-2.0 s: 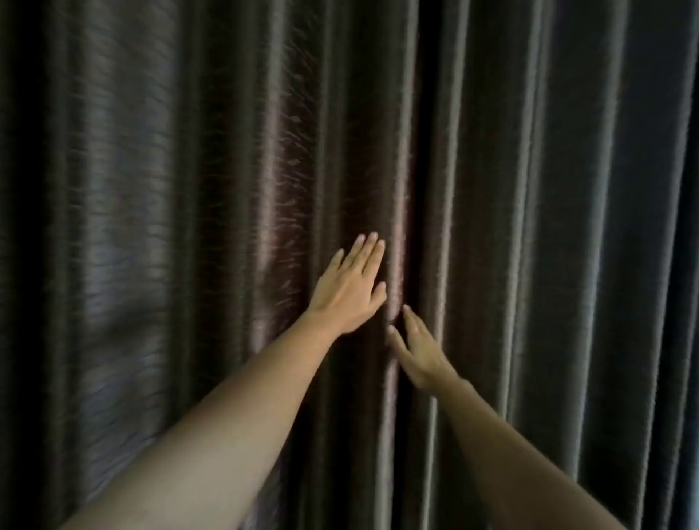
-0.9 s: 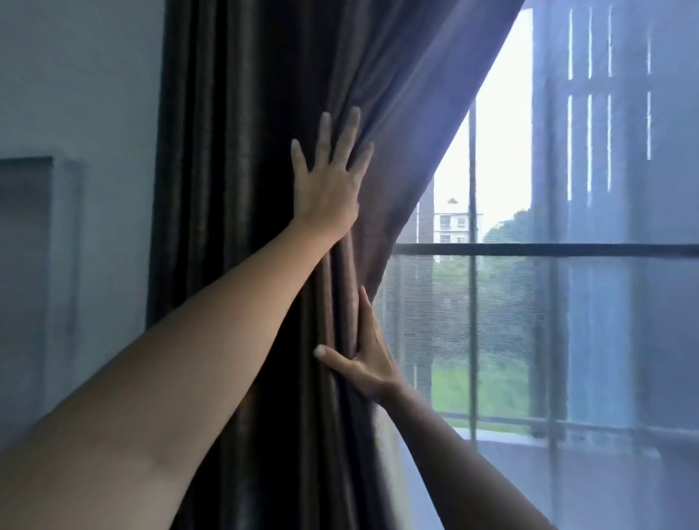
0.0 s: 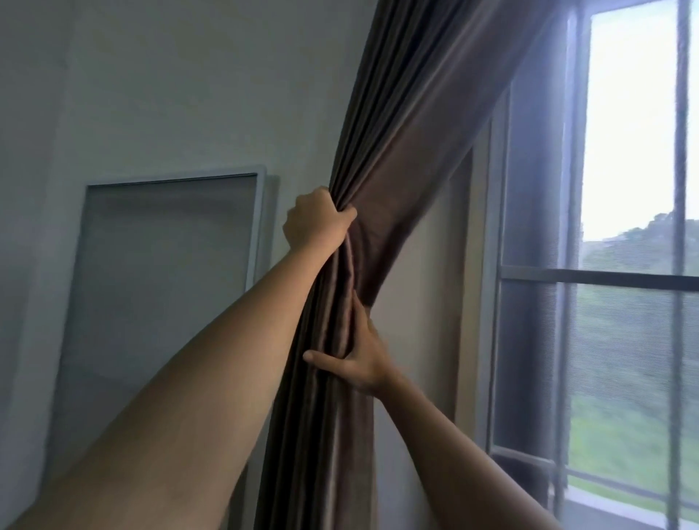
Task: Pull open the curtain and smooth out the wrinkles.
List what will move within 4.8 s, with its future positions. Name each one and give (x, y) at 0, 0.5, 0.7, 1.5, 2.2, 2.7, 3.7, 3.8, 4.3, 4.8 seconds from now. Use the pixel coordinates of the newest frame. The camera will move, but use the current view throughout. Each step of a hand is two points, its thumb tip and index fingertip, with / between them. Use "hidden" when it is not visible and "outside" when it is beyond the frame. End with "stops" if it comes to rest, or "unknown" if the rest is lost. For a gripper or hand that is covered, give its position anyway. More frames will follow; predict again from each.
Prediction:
brown curtain panel: (344, 257) (368, 275) (427, 295) outside hidden hidden hidden hidden hidden hidden
left hand: (352, 203)/(331, 207) (379, 228)/(339, 169) (449, 237)/(418, 152) unknown
right hand: (304, 355)/(351, 288) (340, 380)/(374, 312) (408, 400)/(427, 336) unknown

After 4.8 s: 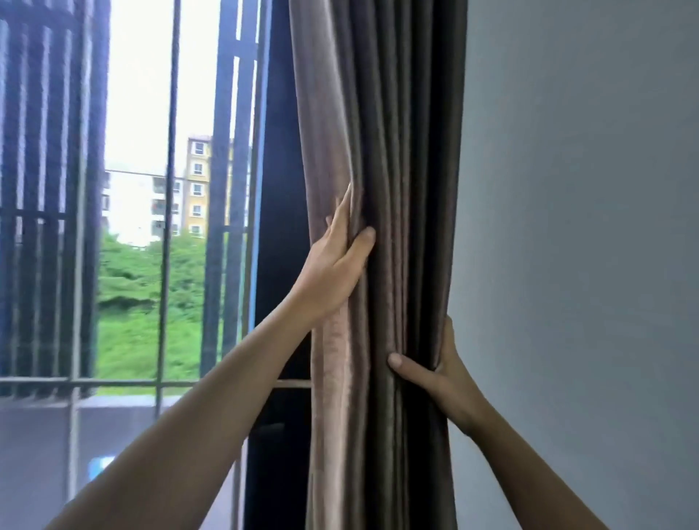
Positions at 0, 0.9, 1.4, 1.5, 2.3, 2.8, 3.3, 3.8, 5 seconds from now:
brown curtain panel: (382, 273) (199, 456) (268, 482) (293, 482) (343, 500) outside outside outside outside
left hand: (368, 228)/(358, 181) (124, 450)/(146, 432) (136, 489)/(155, 458) (168, 487)/(182, 471) (264, 502)/(270, 481) (228, 492)/(218, 500) (227, 500)/(240, 457) (259, 528)/(257, 454) outside/(256, 482)
right hand: (387, 367)/(416, 297) (218, 461)/(246, 396) (218, 529)/(241, 455) outside/(248, 495) outside outside/(291, 522) outside outside outside

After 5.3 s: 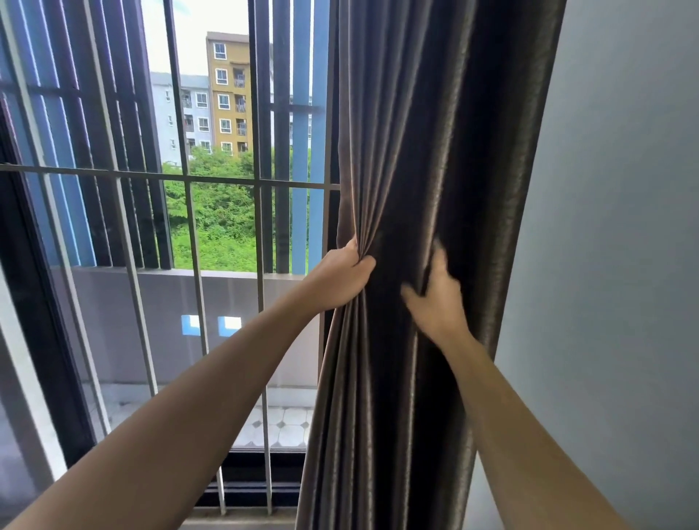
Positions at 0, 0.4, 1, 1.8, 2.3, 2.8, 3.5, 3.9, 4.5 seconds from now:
brown curtain panel: (426, 262) (434, 254) (409, 253) (417, 240) (392, 231) (404, 235) (391, 238) (392, 236) (406, 238)
left hand: (369, 256)/(370, 248) (402, 262)/(390, 256) (389, 260)/(390, 263) (389, 278)/(395, 285) (371, 275)/(368, 279) (379, 264)/(385, 256) (364, 256)/(349, 273) (370, 256)/(358, 255) (395, 266)/(386, 250)
right hand: (398, 297)/(419, 249) (370, 349)/(359, 308) (418, 334)/(408, 294) (445, 265)/(432, 261) (431, 224)/(398, 232) (445, 226)/(409, 232) (419, 238)/(415, 251) (424, 253)/(389, 254) (339, 318)/(377, 287)

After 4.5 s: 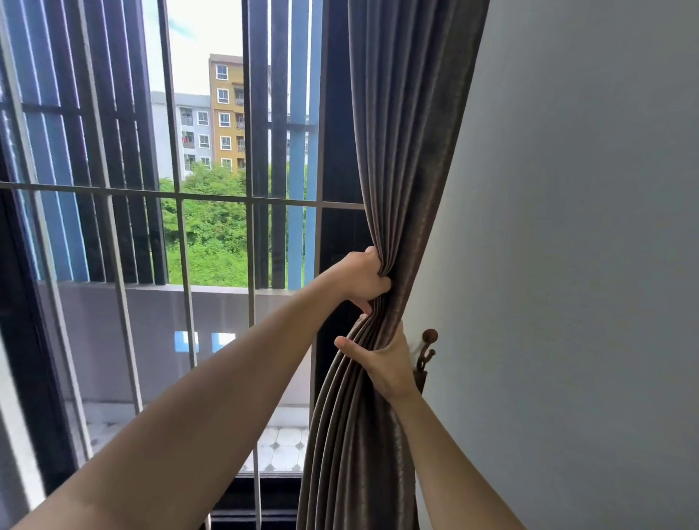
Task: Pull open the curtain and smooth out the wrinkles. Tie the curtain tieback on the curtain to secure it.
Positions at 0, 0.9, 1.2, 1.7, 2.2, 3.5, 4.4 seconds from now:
brown curtain panel: (399, 257) (408, 260) (410, 265) (466, 275) (512, 286) (395, 289) (396, 269)
brown fabric curtain tieback: (421, 385) (421, 385) (421, 385) (421, 385) (424, 431) (383, 461) (430, 419)
left hand: (387, 285)/(379, 269) (398, 287)/(395, 262) (415, 287)/(405, 275) (403, 364)/(396, 361) (417, 379)/(415, 389) (392, 376)/(372, 398) (419, 371)/(379, 369)
right hand: (330, 339)/(370, 306) (348, 344)/(368, 316) (383, 356)/(391, 323) (440, 343)/(450, 324) (484, 337)/(494, 324) (370, 333)/(394, 303) (365, 297)/(385, 270)

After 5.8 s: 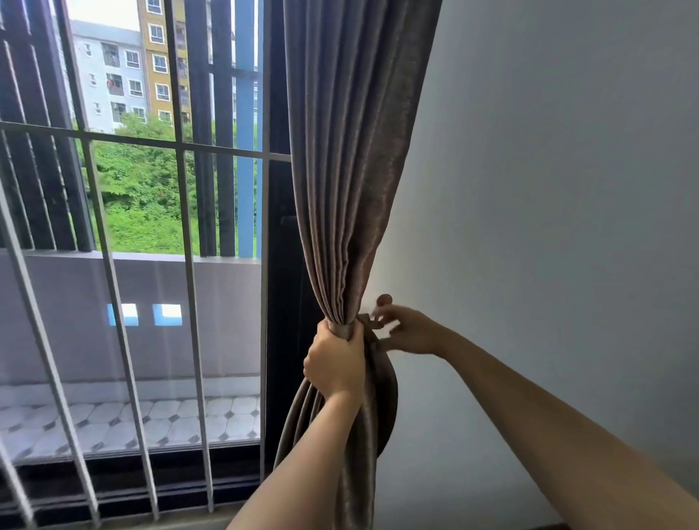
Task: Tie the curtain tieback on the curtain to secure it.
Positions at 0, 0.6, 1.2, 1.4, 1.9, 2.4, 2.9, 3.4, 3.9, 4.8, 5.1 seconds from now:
brown curtain panel: (341, 251) (356, 241) (378, 242) (367, 241) (371, 236) (378, 241) (389, 241) (394, 242) (369, 245) (354, 252) (354, 252)
brown fabric curtain tieback: (374, 355) (365, 338) (371, 349) (361, 350) (359, 353) (364, 350) (370, 347) (371, 344) (346, 353) (342, 339) (337, 342)
left hand: (354, 317)/(339, 329) (375, 320)/(347, 329) (355, 322)/(370, 327) (340, 334)/(357, 322) (351, 340)/(360, 316) (360, 340)/(366, 298) (363, 325)/(366, 310) (354, 318)/(362, 321) (322, 328)/(318, 327) (304, 325)/(286, 329) (296, 339)/(282, 342)
right hand: (373, 345)/(370, 316) (385, 300)/(378, 299) (378, 307)/(389, 296) (371, 312)/(366, 306) (353, 349)/(366, 300) (351, 338)/(353, 301) (359, 333)/(365, 302) (363, 327)/(370, 301) (347, 339)/(353, 301) (366, 307)/(369, 307) (373, 329)/(383, 311)

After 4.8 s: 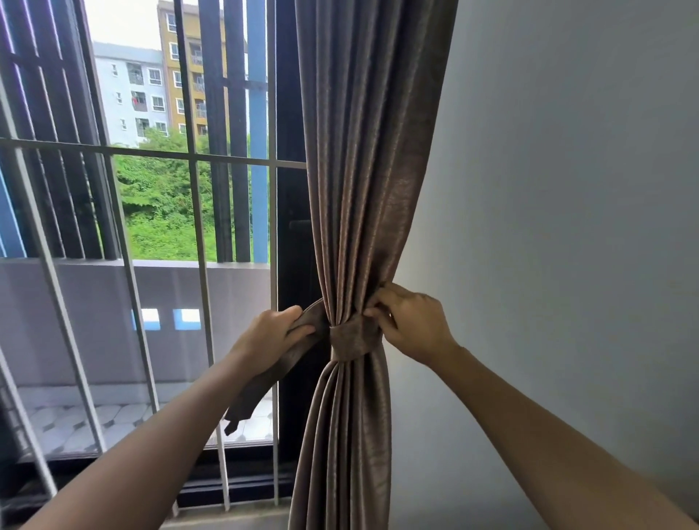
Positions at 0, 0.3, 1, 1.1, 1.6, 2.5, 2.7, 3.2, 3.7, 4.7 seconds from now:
brown fabric curtain tieback: (347, 339) (343, 342) (360, 336) (362, 335) (366, 320) (362, 323) (362, 325) (362, 325) (363, 326) (357, 337)
left hand: (311, 325)/(294, 329) (304, 339)/(290, 342) (352, 323)/(354, 333) (352, 324)/(355, 330) (364, 304)/(329, 301) (352, 304)/(328, 293) (354, 305)/(330, 294) (353, 306)/(330, 296) (354, 307)/(331, 296) (358, 369)/(342, 349)
right hand: (370, 307)/(373, 307) (378, 329)/(388, 311) (370, 349)/(362, 345) (361, 364)/(360, 344) (391, 320)/(402, 318) (397, 326)/(402, 315) (394, 332)/(398, 318) (396, 328)/(398, 309) (401, 329)/(398, 310) (376, 353)/(372, 345)

